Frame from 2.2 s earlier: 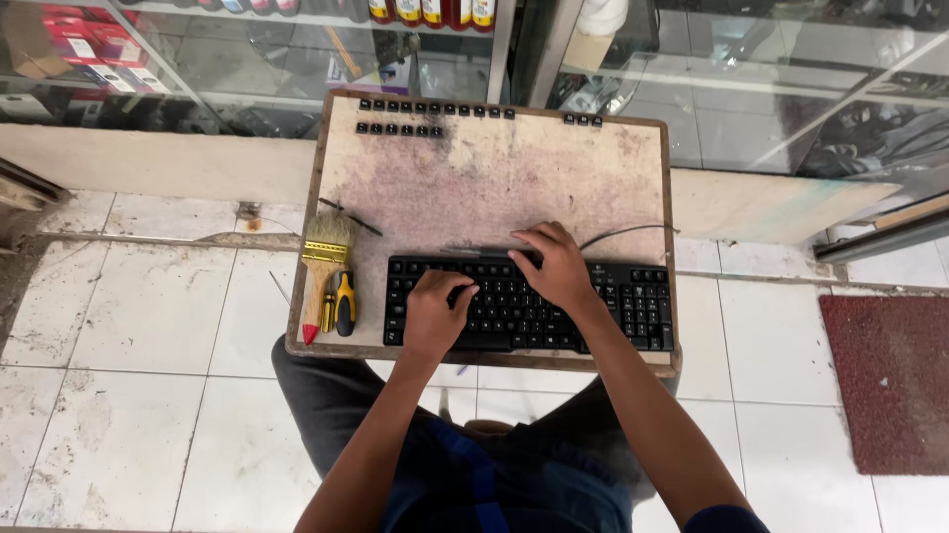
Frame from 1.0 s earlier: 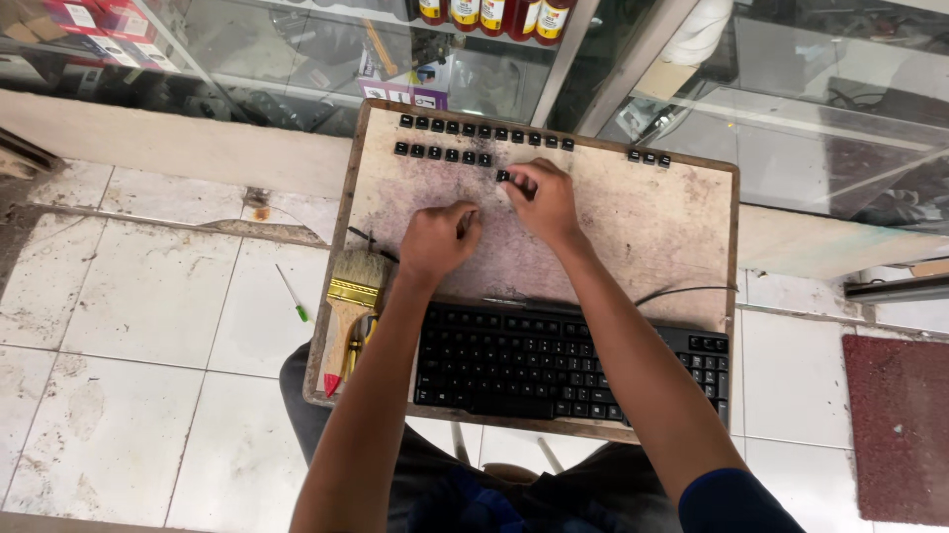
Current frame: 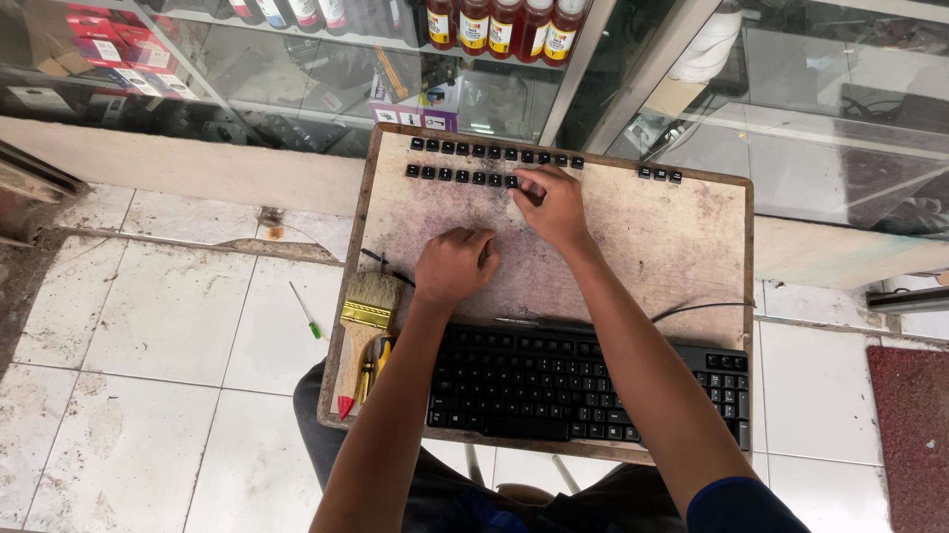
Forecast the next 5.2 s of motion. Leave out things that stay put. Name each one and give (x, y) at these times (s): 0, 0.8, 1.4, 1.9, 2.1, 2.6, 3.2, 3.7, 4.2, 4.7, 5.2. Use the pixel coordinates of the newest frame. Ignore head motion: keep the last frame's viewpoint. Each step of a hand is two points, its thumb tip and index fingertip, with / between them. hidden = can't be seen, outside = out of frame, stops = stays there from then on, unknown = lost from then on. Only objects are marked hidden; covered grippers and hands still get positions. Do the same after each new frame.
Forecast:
black keycap: hidden hidden hidden hidden hidden hidden (554, 266) (531, 190) stops
left hand: (491, 247)/(492, 236) (489, 248)/(492, 235) (488, 249)/(490, 238) (498, 239)/(492, 234) (538, 320)/(533, 314) (550, 377)/(548, 373) (520, 261)/(518, 258) (509, 240)/(498, 243) stops
right hand: (513, 193)/(513, 173) (510, 194)/(512, 174) (510, 193)/(512, 169) (557, 361)/(552, 346) (561, 367)/(559, 348) (564, 371)/(559, 361) (552, 274)/(557, 260) (529, 199)/(533, 185) (529, 195)/(533, 180) (529, 194)/(533, 179) (546, 201)/(553, 173)

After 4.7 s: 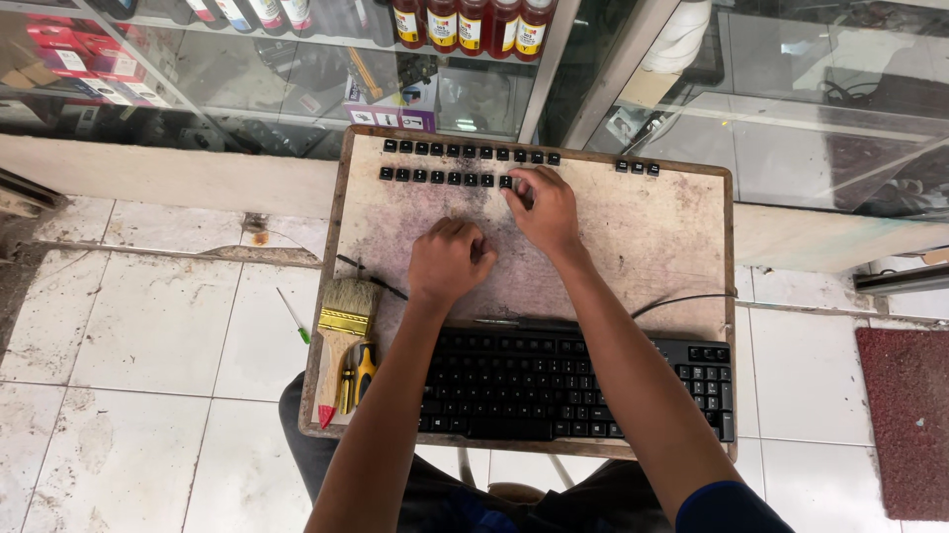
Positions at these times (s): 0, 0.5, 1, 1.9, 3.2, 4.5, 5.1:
black keycap: hidden hidden hidden (556, 350) (523, 180) (524, 182) (527, 187)
left hand: (485, 242)/(474, 249) (488, 245)/(475, 244) (543, 372)/(542, 355) (560, 344)/(557, 329) (493, 258)/(490, 252) stops
right hand: (504, 192)/(507, 176) (522, 199)/(528, 170) (570, 353)/(563, 340) (557, 363)/(558, 343) (521, 192)/(527, 175) (522, 194)/(526, 175) (584, 283)/(587, 258)

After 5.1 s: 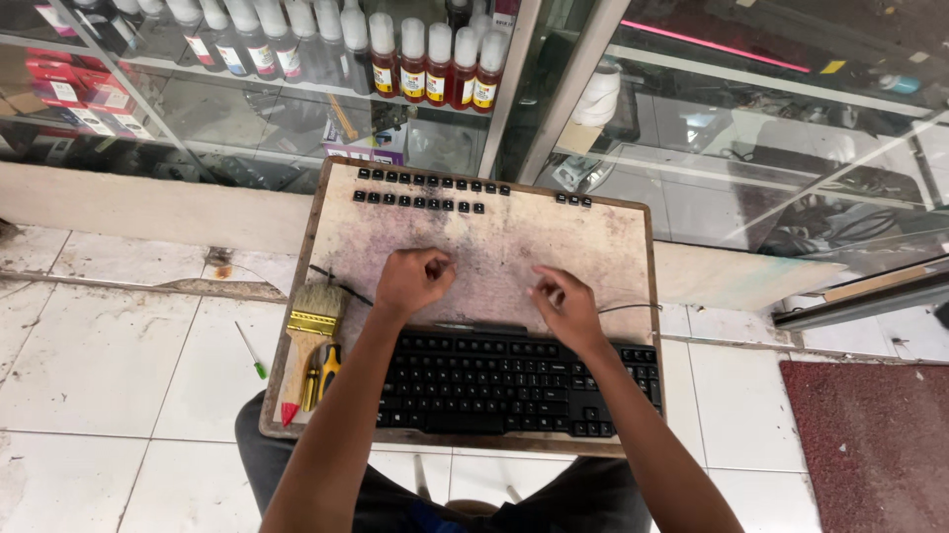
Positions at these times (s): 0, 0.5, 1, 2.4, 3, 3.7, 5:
black keycap: hidden hidden hidden hidden hidden (494, 307) (494, 210)
left hand: (450, 270)/(448, 265) (494, 370)/(492, 358) (508, 370)/(505, 368) (506, 366)/(502, 363) (506, 366)/(503, 364) (501, 329)/(489, 286) (452, 259)/(451, 255)
right hand: (528, 290)/(530, 268) (545, 332)/(546, 322) (545, 331)/(545, 325) (477, 216)/(478, 200) (477, 217)/(479, 197) (498, 320)/(488, 295) (495, 218)/(496, 204)

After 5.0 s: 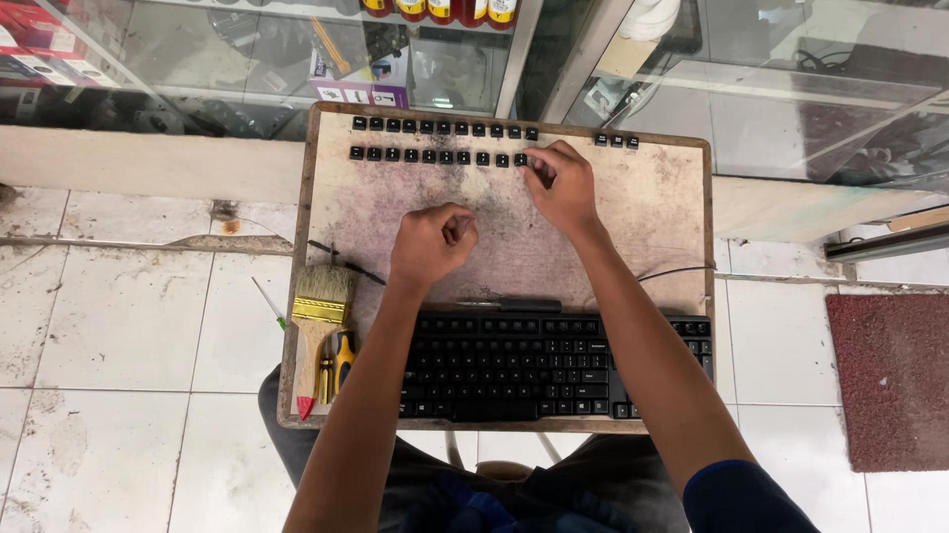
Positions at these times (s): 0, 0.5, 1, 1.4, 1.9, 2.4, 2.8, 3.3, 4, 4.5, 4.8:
black keycap: hidden hidden hidden hidden hidden (599, 294) (573, 246) (548, 166) (541, 160) stops
left hand: (473, 225)/(471, 220) (473, 225)/(471, 221) (472, 225)/(468, 222) (508, 257)/(510, 240) (541, 348)/(547, 338) (606, 311)/(597, 304) (568, 258)/(561, 255) (446, 208)/(441, 212) (451, 210)/(444, 214) (453, 211)/(442, 215) (446, 209)/(442, 222)
right hand: (522, 170)/(523, 153) (520, 173)/(522, 151) (539, 214)/(543, 192) (556, 354)/(549, 338) (560, 350)/(558, 354) (607, 300)/(601, 293) (580, 258)/(578, 241) (549, 174)/(550, 159) (542, 170)/(542, 151) (551, 172)/(556, 145) (595, 278)/(585, 262)

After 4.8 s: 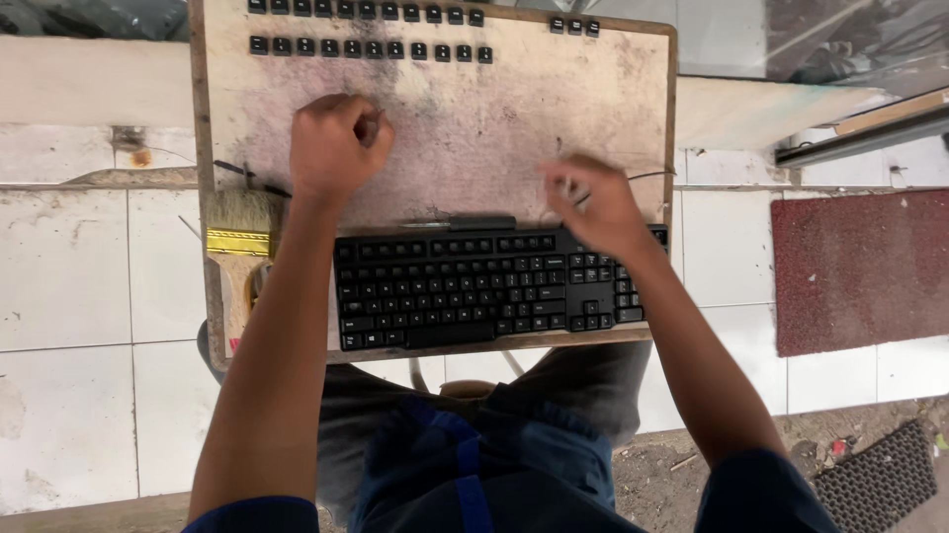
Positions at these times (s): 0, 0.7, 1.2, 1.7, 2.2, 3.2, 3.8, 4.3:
black keycap: hidden hidden (524, 221) (514, 71) (507, 59) stops
left hand: (374, 116)/(372, 132) (510, 271)/(513, 262) (519, 215)/(524, 212) (416, 125)/(416, 120) (415, 126)/(416, 125) (416, 129)/(417, 127) (417, 131)/(418, 130) (421, 134)/(419, 129)
right hand: (546, 190)/(534, 171) (527, 275)/(524, 273) (528, 242)/(526, 217) (510, 83)/(514, 61) (506, 70)/(506, 46) (503, 72)/(505, 46) (501, 74)/(509, 37) (552, 250)/(543, 222)

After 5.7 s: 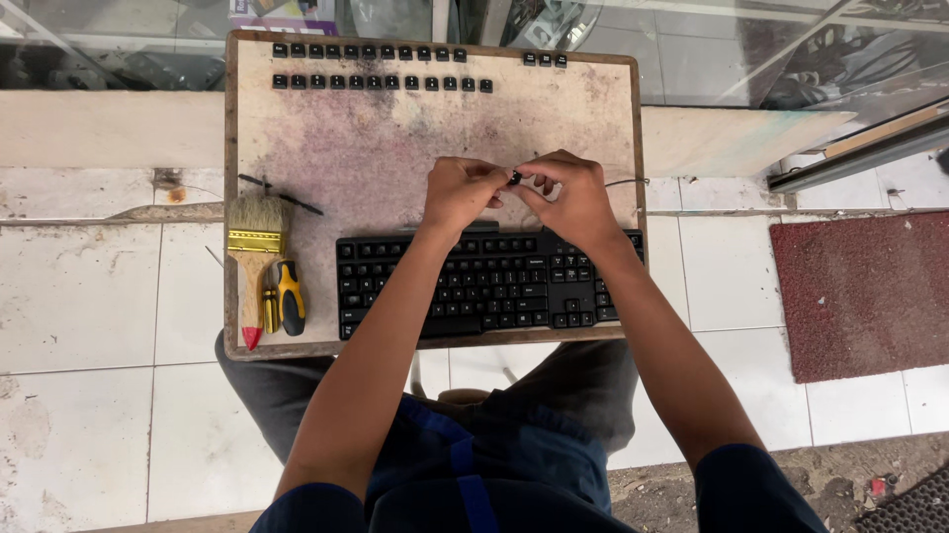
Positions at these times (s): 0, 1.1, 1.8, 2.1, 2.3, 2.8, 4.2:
black keycap: (515, 176) (503, 75) (502, 74) (502, 73) (503, 73) (503, 73) (504, 85)
left hand: (508, 174)/(510, 174) (448, 130)/(435, 139) (445, 127)/(435, 138) (445, 127)/(435, 138) (445, 127)/(435, 138) (444, 129)/(434, 138) (528, 268)/(527, 259)
right hand: (520, 187)/(516, 168) (504, 95)/(505, 78) (503, 95)/(506, 75) (503, 96)/(505, 73) (503, 97)/(506, 72) (504, 95)/(505, 74) (535, 276)/(537, 262)

